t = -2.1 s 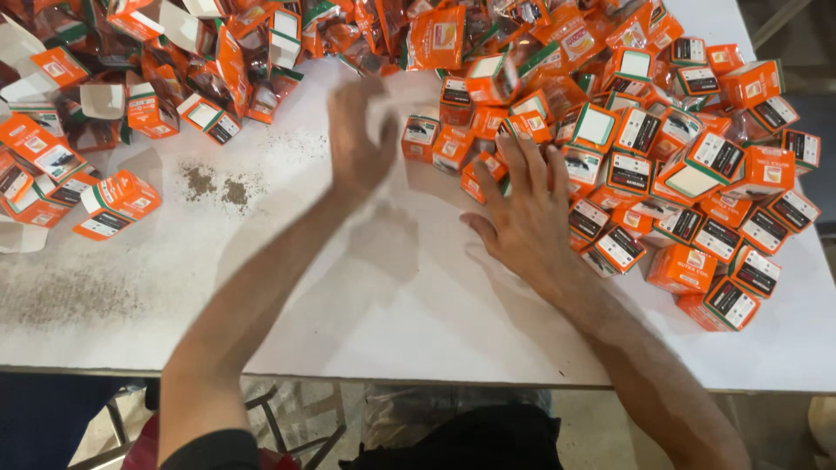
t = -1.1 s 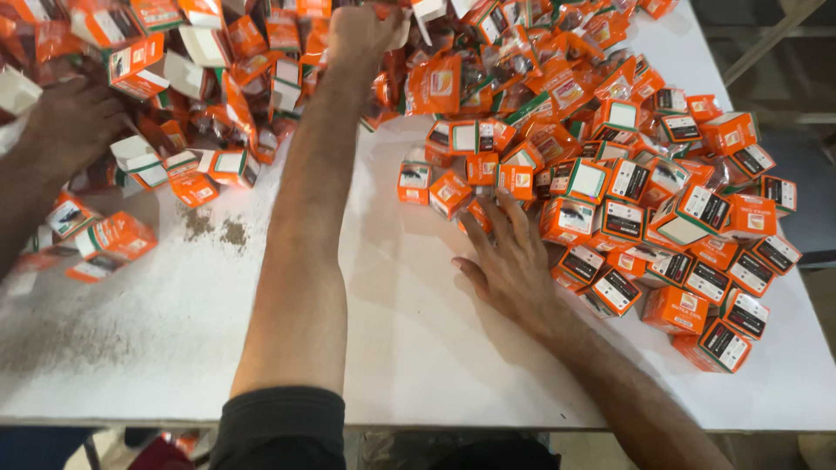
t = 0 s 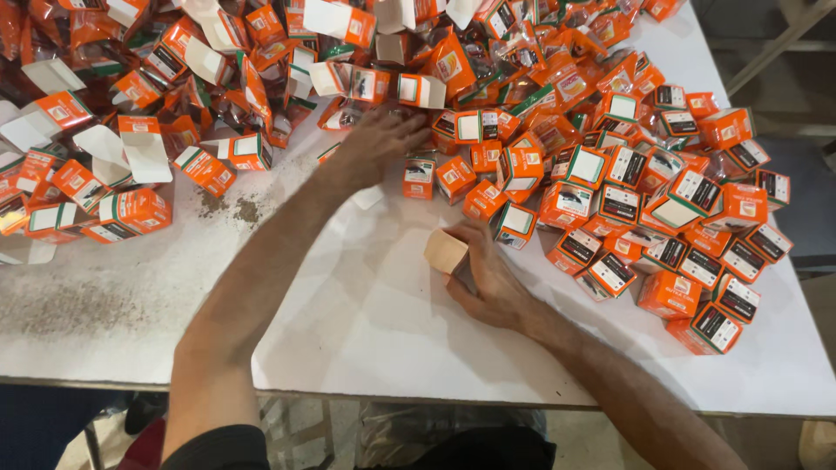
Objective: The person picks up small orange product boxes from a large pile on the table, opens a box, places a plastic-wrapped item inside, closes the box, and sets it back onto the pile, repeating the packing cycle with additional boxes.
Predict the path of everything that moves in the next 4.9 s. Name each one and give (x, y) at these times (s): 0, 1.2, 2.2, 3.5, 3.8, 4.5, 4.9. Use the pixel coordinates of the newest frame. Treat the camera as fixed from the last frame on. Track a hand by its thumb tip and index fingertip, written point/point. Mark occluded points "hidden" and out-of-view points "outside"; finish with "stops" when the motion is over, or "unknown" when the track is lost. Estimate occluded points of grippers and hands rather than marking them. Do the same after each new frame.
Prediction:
small orange product box: (451, 255) (448, 256) (440, 266) (448, 280) (533, 190) (573, 112) (573, 112)
small orange product box: hidden (303, 248) (303, 248) (303, 248) (303, 248) (467, 245) (467, 257)
orange plastic-wrapped item: (346, 116) (452, 268) (437, 270) hidden hidden hidden hidden
orange plastic-wrapped item: hidden (344, 214) (344, 214) (344, 214) (344, 214) (344, 214) (385, 212)
left hand: (394, 150)/(429, 129) (451, 277)/(451, 250) (426, 239)/(439, 253) (444, 310)/(436, 300) (415, 281)/(415, 266) (461, 279)/(491, 258) (376, 228)/(390, 203)
right hand: (447, 279)/(453, 231) (453, 287)/(457, 239) (457, 299)/(451, 262) (455, 305)/(466, 250) (506, 226)/(547, 191) (478, 285)/(470, 236) (477, 290)/(485, 239)

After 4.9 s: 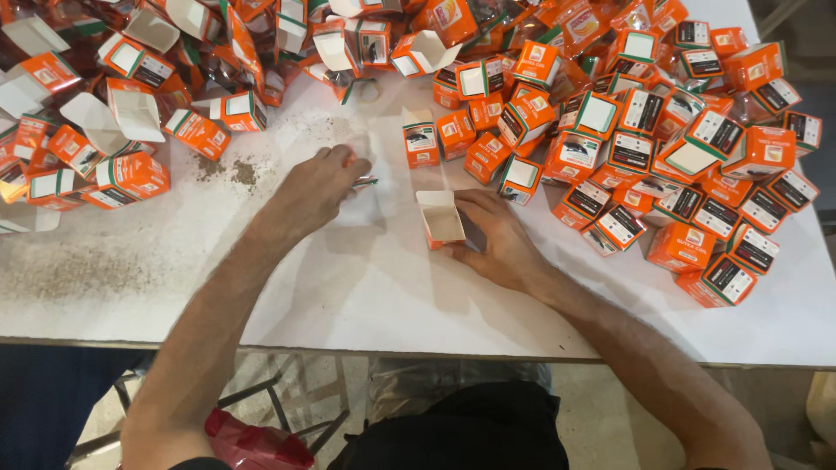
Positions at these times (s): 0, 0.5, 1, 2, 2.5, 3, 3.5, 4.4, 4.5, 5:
small orange product box: (441, 222) (448, 231) (446, 219) (437, 220) (442, 226) (444, 225) (580, 84) (588, 63) stops
small orange product box: (374, 44) (374, 44) (374, 44) (374, 44) (374, 44) (374, 44) (374, 44) (465, 182) (465, 185) (463, 203)
orange plastic-wrapped item: (357, 176) (440, 228) (449, 225) hidden hidden hidden hidden hidden hidden hidden
orange plastic-wrapped item: hidden hidden hidden hidden hidden hidden hidden (346, 40) (357, 60) (390, 164)
left hand: (349, 192)/(362, 166) (440, 243)/(435, 228) (443, 231)/(443, 220) (430, 212)/(438, 207) (439, 250)/(442, 225) (440, 254)/(441, 239) (368, 137)/(381, 104) (357, 79)/(378, 34) (359, 89)/(377, 41) (386, 178)/(381, 167)
right hand: (446, 254)/(454, 203) (451, 252)/(451, 216) (444, 257)/(448, 215) (444, 248)/(447, 213) (453, 251)/(470, 218) (451, 251)/(458, 211) (516, 147)/(578, 105) (464, 216)/(478, 163) (462, 220)/(475, 167) (458, 238)/(469, 197)

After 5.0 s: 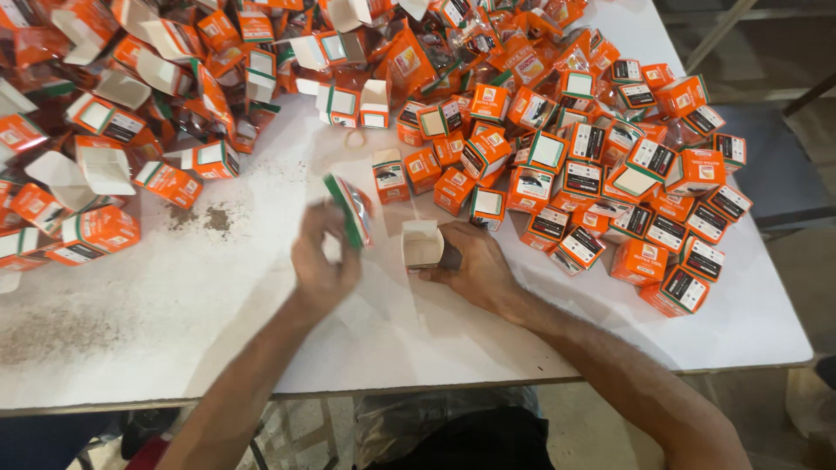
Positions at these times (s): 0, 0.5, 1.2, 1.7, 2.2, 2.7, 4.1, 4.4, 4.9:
small orange product box: (423, 245) (441, 239) (420, 241) (421, 243) (429, 244) (418, 257) hidden hidden hidden
small orange product box: (340, 104) (340, 104) (340, 104) (340, 104) (340, 104) (340, 104) (402, 219) (412, 238) (389, 263)
orange plastic-wrapped item: (350, 211) (440, 236) hidden hidden hidden hidden hidden hidden hidden
orange plastic-wrapped item: hidden hidden hidden hidden hidden hidden hidden (307, 147) (387, 281)
left hand: (348, 225)/(341, 216) (439, 248)/(438, 221) (415, 233)/(419, 229) (413, 237)/(421, 222) (421, 260)/(423, 245) (405, 283)/(413, 265) (367, 99)/(374, 56) (327, 146)/(314, 130) (382, 287)/(391, 258)
right hand: (424, 278)/(432, 236) (433, 262)/(445, 227) (428, 270)/(428, 234) (428, 274)/(428, 243) (432, 273)/(443, 228) (421, 282)/(425, 269) (407, 256)/(418, 209) (415, 272)/(420, 226) (401, 293)/(405, 251)

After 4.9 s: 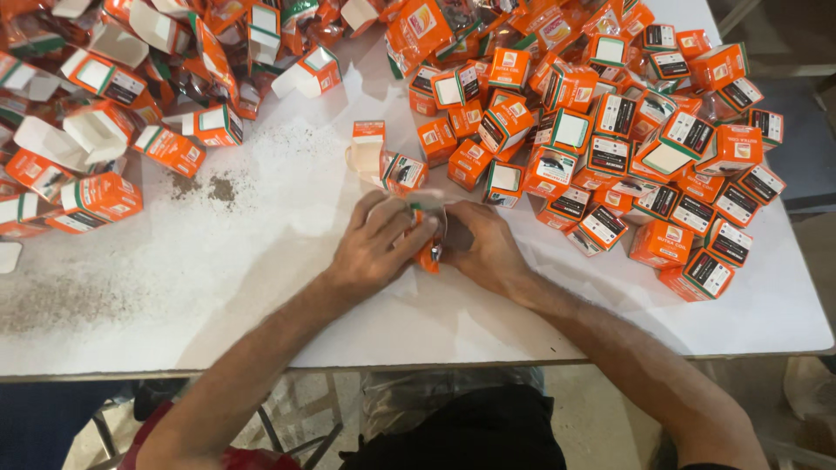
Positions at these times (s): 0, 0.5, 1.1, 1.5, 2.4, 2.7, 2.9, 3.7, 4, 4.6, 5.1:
small orange product box: (428, 222) (429, 217) (431, 215) (436, 225) (446, 207) (584, 68) (572, 123) stops
small orange product box: (367, 146) (367, 146) (367, 146) (367, 146) (367, 146) (380, 168) (424, 179) (424, 232) (415, 251) (411, 239) (407, 242)
orange plastic-wrapped item: (426, 240) (429, 219) hidden hidden hidden hidden hidden hidden hidden hidden hidden
orange plastic-wrapped item: hidden hidden hidden hidden hidden hidden hidden (383, 64) (376, 270) (408, 252) hidden
left hand: (419, 246)/(432, 217) (430, 214)/(413, 183) (428, 212)/(434, 205) (430, 231)/(433, 208) (392, 236)/(409, 213) (380, 169)/(389, 139) (408, 171)/(411, 154) (383, 82)/(381, 53) (364, 271)/(350, 241) (413, 254)/(407, 245) (396, 245)/(403, 230)
right hand: (435, 254)/(440, 211) (438, 250)/(446, 198) (438, 248)/(439, 218) (444, 247)/(452, 213) (454, 222)/(450, 215) (451, 194)/(477, 138) (422, 237)/(465, 154) (436, 255)/(436, 205) (403, 285)/(404, 239) (414, 287)/(412, 240) (410, 285)/(414, 239)

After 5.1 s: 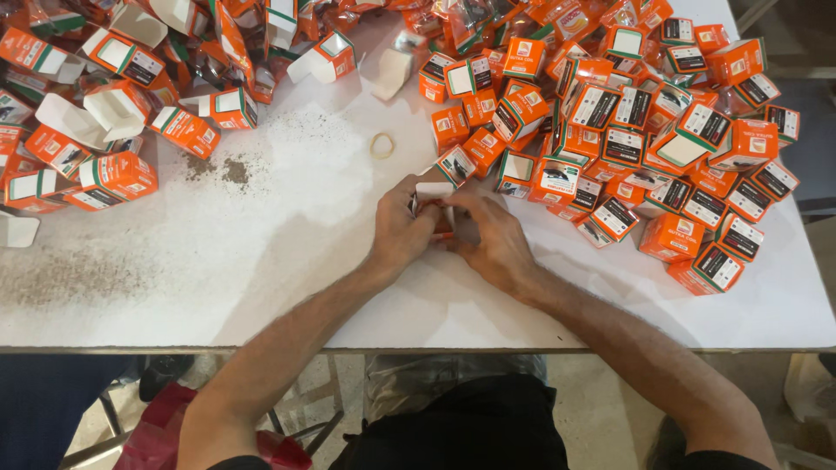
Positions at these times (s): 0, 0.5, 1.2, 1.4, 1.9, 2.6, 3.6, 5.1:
small orange product box: (435, 211) (435, 216) (443, 219) (443, 220) (466, 180) (490, 64) stops
small orange product box: (395, 68) (395, 68) (395, 68) (395, 68) (395, 68) (434, 111) (438, 183) (444, 200)
orange plastic-wrapped item: hidden hidden hidden hidden hidden hidden (314, 67) (447, 208)
left hand: (430, 207)/(437, 195) (432, 212)/(437, 203) (443, 237)/(440, 220) (441, 237)/(439, 224) (407, 219)/(402, 192) (405, 135)/(409, 119) (319, 80)/(303, 63) (443, 203)/(440, 179)
right hand: (443, 244)/(450, 199) (439, 247)/(442, 218) (448, 245)/(464, 202) (446, 245)/(463, 204) (473, 197)/(468, 193) (438, 215)/(490, 139) (446, 212)/(460, 151) (454, 236)/(461, 199)

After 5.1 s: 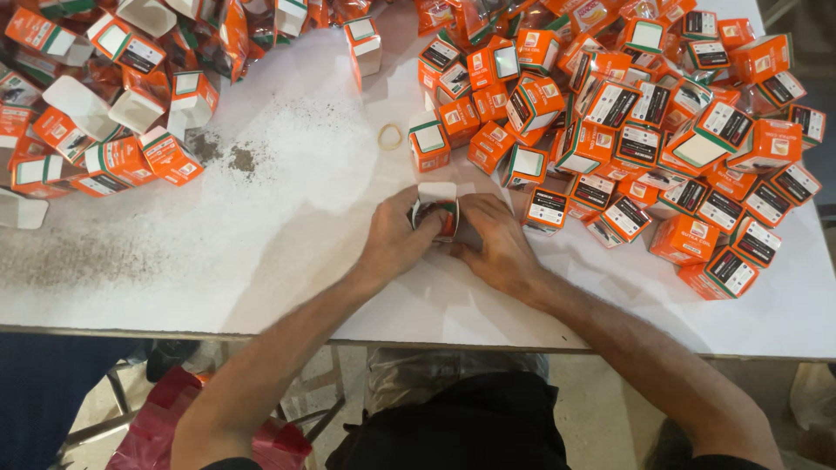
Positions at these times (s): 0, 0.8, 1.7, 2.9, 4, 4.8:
small orange product box: (436, 213) (439, 219) (436, 220) (439, 234) (449, 230) (442, 226)
left hand: (436, 215)/(434, 188) (432, 211)/(441, 192) (425, 216)/(437, 201) (421, 240)/(440, 217) (428, 249)/(435, 232) (424, 237)/(433, 222)
right hand: (447, 250)/(455, 210) (447, 250)/(445, 223) (445, 247)/(436, 219) (445, 256)/(462, 210) (448, 250)/(460, 207) (452, 238)/(450, 225)

